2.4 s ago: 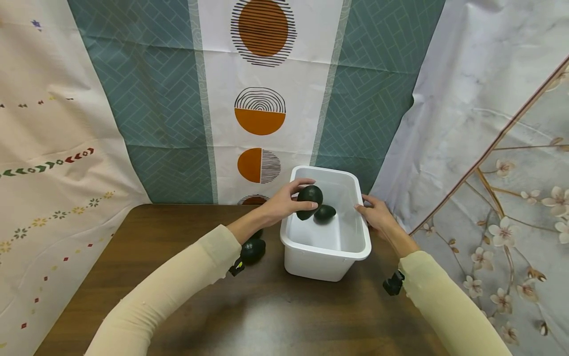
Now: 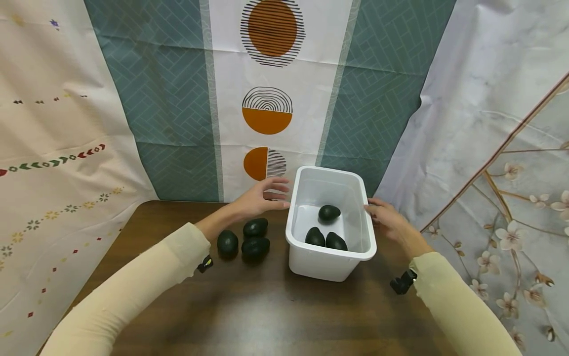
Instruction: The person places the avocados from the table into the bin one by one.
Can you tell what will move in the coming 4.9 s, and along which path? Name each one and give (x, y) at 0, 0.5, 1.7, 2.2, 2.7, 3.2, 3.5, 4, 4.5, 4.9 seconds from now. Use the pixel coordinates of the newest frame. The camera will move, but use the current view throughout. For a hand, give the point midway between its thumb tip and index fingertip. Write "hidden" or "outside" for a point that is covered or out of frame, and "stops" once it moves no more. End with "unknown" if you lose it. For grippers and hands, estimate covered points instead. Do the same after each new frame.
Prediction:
left hand: (285, 192) (271, 193) (261, 203) (261, 211) (261, 219) (260, 222) (258, 223) stops

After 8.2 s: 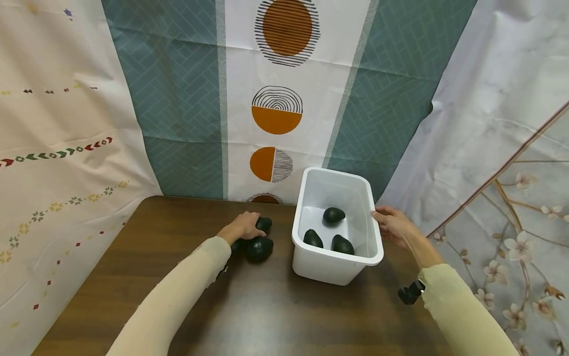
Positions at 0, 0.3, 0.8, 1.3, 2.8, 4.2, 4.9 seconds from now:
dark green avocado: (260, 225) (260, 225) (260, 226) (260, 222) (268, 214) (279, 193) (296, 184)
left hand: (260, 226) (260, 226) (259, 226) (259, 223) (268, 216) (281, 196) (298, 186)

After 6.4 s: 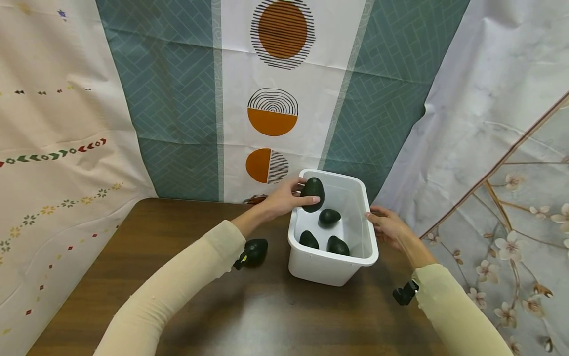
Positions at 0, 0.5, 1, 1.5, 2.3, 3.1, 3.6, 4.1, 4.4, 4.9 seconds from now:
dark green avocado: (312, 194) (313, 197) (314, 201) (314, 241) stops
left hand: (312, 192) (313, 195) (314, 194) (314, 192) (302, 195) (288, 198) (279, 203) (274, 204) (270, 207) (259, 213)

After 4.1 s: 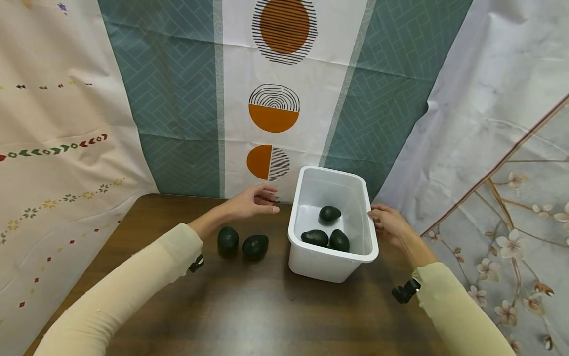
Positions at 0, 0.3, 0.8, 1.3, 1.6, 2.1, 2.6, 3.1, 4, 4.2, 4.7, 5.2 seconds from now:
dark green avocado: (228, 239) (228, 239) (228, 239) (228, 239) (228, 239) (228, 239) (230, 237) (231, 237) (234, 238) (237, 233) (244, 227) (249, 222)
left hand: (275, 201) (271, 204) (259, 209) (246, 219) (238, 221) (231, 229) (233, 233) (229, 239) (232, 241) (235, 237) (244, 230) (249, 224)

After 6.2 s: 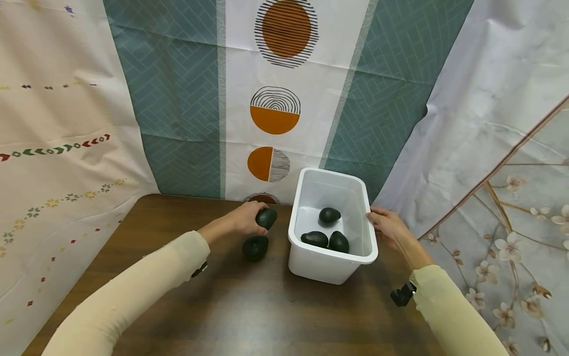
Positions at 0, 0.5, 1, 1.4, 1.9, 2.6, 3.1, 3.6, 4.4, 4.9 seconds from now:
dark green avocado: (265, 219) (265, 217) (267, 216) (269, 215) (263, 216) (263, 214) (269, 210) (276, 199) (293, 195) (305, 197)
left hand: (265, 221) (265, 221) (267, 220) (269, 218) (264, 219) (263, 217) (272, 212) (278, 201) (294, 198) (306, 200)

